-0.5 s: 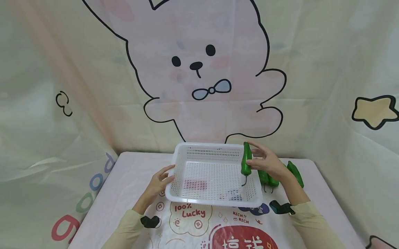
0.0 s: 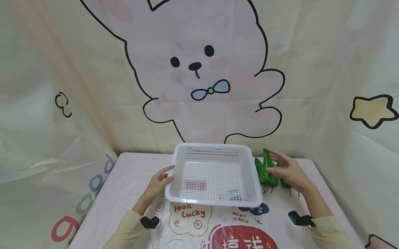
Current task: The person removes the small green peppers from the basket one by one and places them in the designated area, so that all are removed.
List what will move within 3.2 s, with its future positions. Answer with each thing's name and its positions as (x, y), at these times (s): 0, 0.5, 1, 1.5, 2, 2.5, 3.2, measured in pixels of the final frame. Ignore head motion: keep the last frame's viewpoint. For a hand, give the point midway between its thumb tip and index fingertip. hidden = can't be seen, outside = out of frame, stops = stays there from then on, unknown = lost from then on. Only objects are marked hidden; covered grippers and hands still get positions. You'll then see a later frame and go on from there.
small green pepper: (268, 167) (285, 170) (298, 174) (305, 176) stops
right hand: (272, 161) (290, 165) (303, 171) (310, 174) stops

